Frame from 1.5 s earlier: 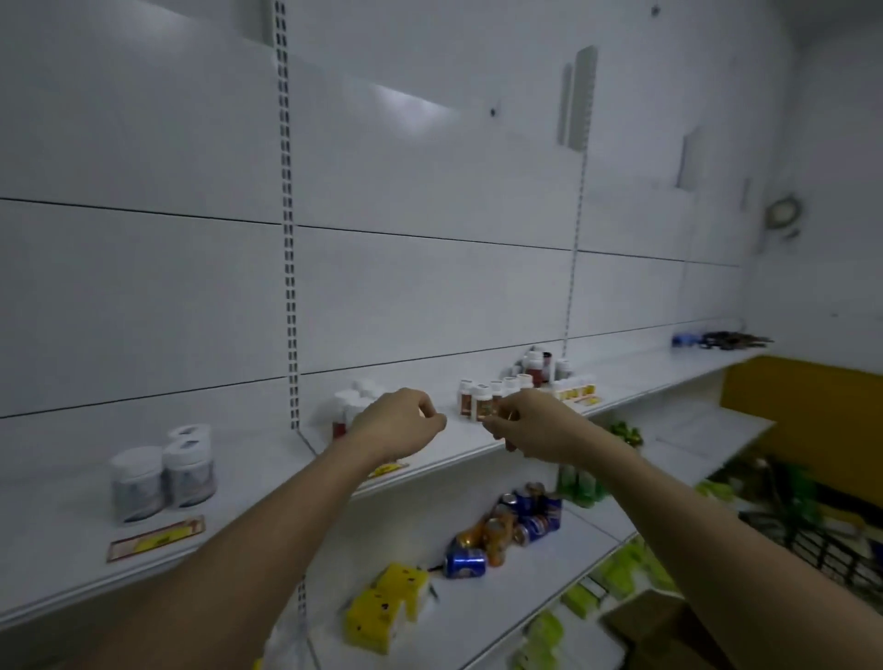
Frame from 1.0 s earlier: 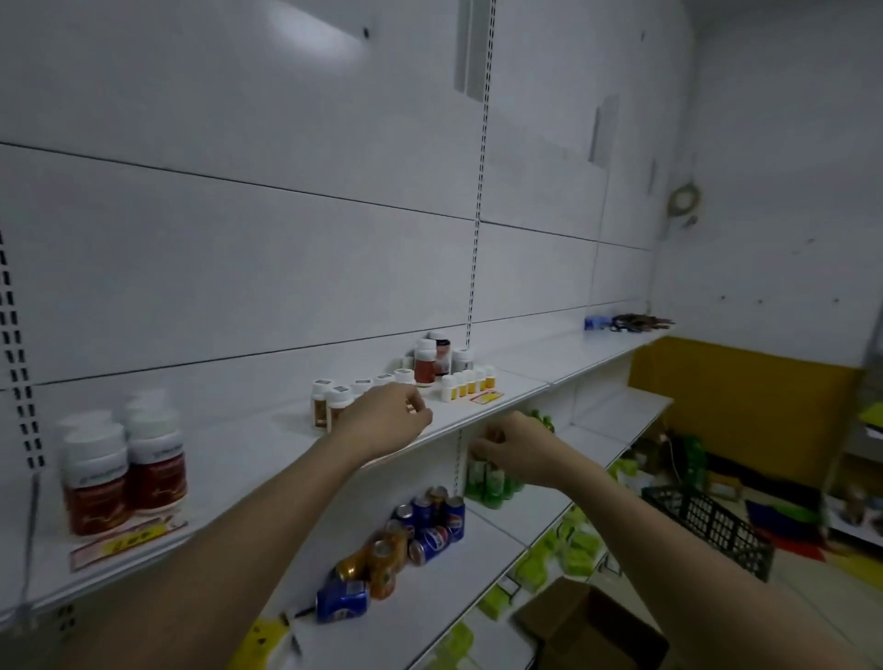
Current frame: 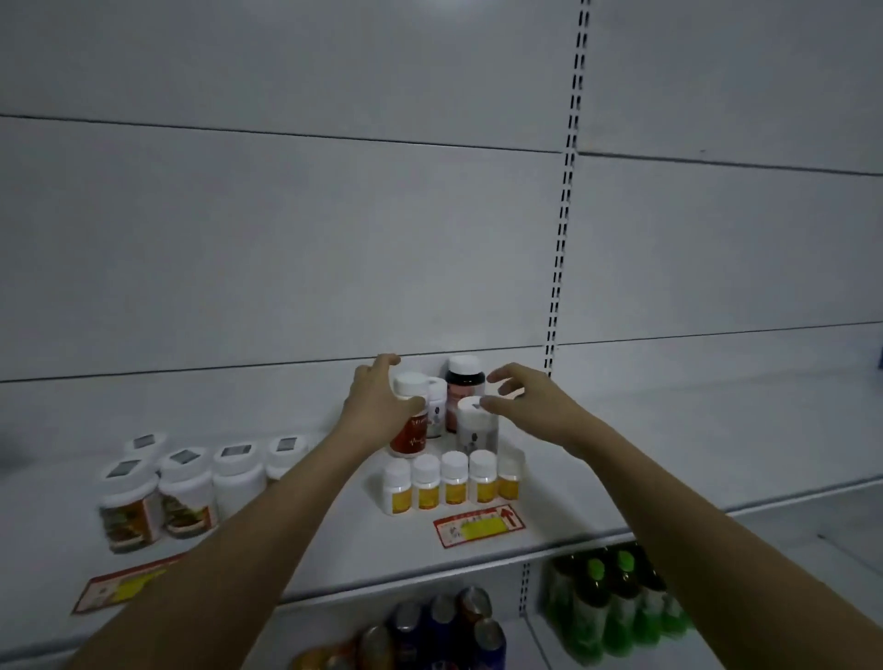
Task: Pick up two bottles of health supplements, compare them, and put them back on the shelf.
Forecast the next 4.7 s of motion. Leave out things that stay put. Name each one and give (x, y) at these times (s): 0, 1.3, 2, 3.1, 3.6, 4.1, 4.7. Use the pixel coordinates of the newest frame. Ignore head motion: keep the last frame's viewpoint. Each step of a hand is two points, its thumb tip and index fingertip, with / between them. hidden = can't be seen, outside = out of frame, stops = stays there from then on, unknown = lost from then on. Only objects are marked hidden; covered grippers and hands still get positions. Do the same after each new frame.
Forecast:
white supplement bottle with red label: (410, 417) (330, 327) outside outside outside outside outside
short white supplement bottle: (476, 426) (409, 341) (3, 399) outside outside outside outside
left hand: (422, 399)/(398, 358) (330, 317)/(321, 257) outside outside outside outside outside
right hand: (480, 397)/(488, 379) (419, 317)/(400, 301) (23, 354)/outside outside outside outside outside

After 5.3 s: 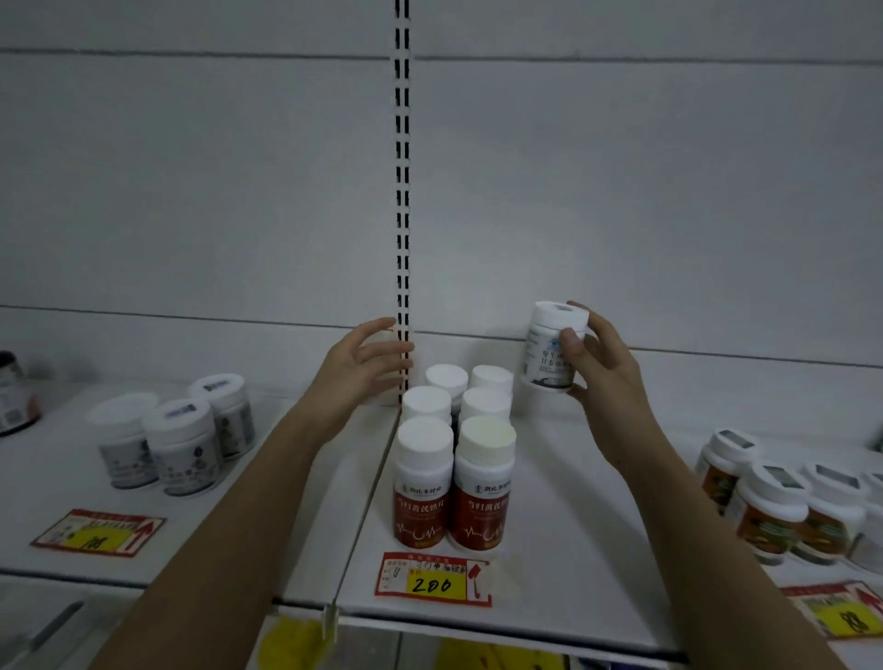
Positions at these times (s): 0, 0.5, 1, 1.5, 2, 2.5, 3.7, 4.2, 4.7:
short white supplement bottle: (555, 345) (383, 298) (175, 308) (158, 369) (164, 385) (171, 385) hidden hidden hidden
left hand: (403, 357)/(399, 321) (253, 311)/(260, 299) (84, 376)/(106, 372) (124, 436)/(150, 418) (122, 437)/(148, 418) (111, 357)/(132, 353) outside outside outside
right hand: (564, 332)/(565, 305) (386, 271)/(393, 248) (167, 297)/(189, 272) (149, 370)/(171, 342) (154, 377)/(169, 375) (180, 318)/(195, 328) outside outside outside

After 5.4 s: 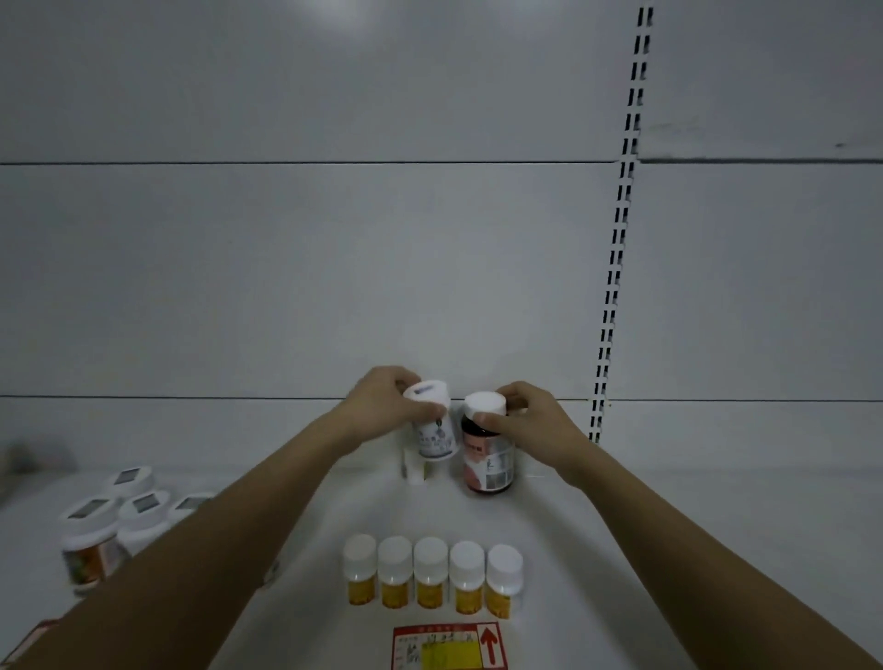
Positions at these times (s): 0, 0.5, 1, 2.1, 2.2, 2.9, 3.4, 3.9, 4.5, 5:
short white supplement bottle: (432, 420) (397, 373) (388, 392) outside outside outside outside outside outside outside
dark supplement bottle with pink label: (487, 443) (479, 393) (479, 392) outside outside outside outside outside outside outside
left hand: (442, 410)/(428, 397) (408, 337)/(415, 333) (388, 350)/(402, 352) outside outside outside outside outside outside outside
right hand: (476, 415)/(489, 403) (491, 334)/(463, 336) (473, 322)/(458, 341) outside outside outside outside outside outside outside

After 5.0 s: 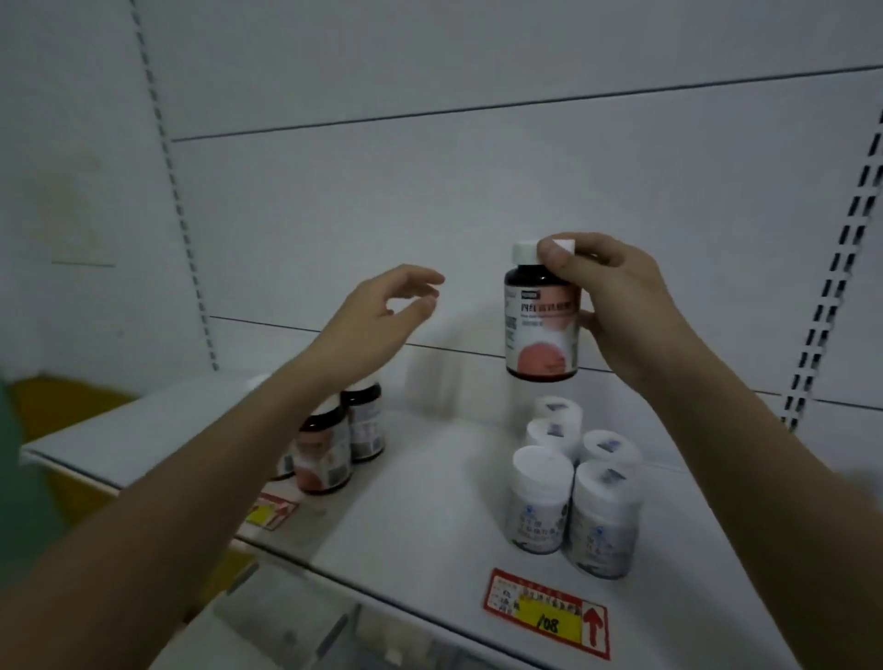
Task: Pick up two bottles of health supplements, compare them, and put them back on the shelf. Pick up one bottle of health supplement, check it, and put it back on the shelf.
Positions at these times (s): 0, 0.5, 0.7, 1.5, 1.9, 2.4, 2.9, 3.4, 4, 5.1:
dark supplement bottle with pink label: (541, 312) (406, 349) (403, 376) (390, 372) (390, 372) hidden hidden hidden hidden hidden
left hand: (433, 297)/(448, 282) (229, 387)/(242, 381) (259, 416)/(273, 401) (248, 361)/(262, 353) (519, 378)/(531, 382) unknown
right hand: (542, 246)/(540, 245) (395, 309)/(413, 300) (395, 346)/(411, 333) (409, 328)/(412, 316) (575, 400)/(589, 451) unknown

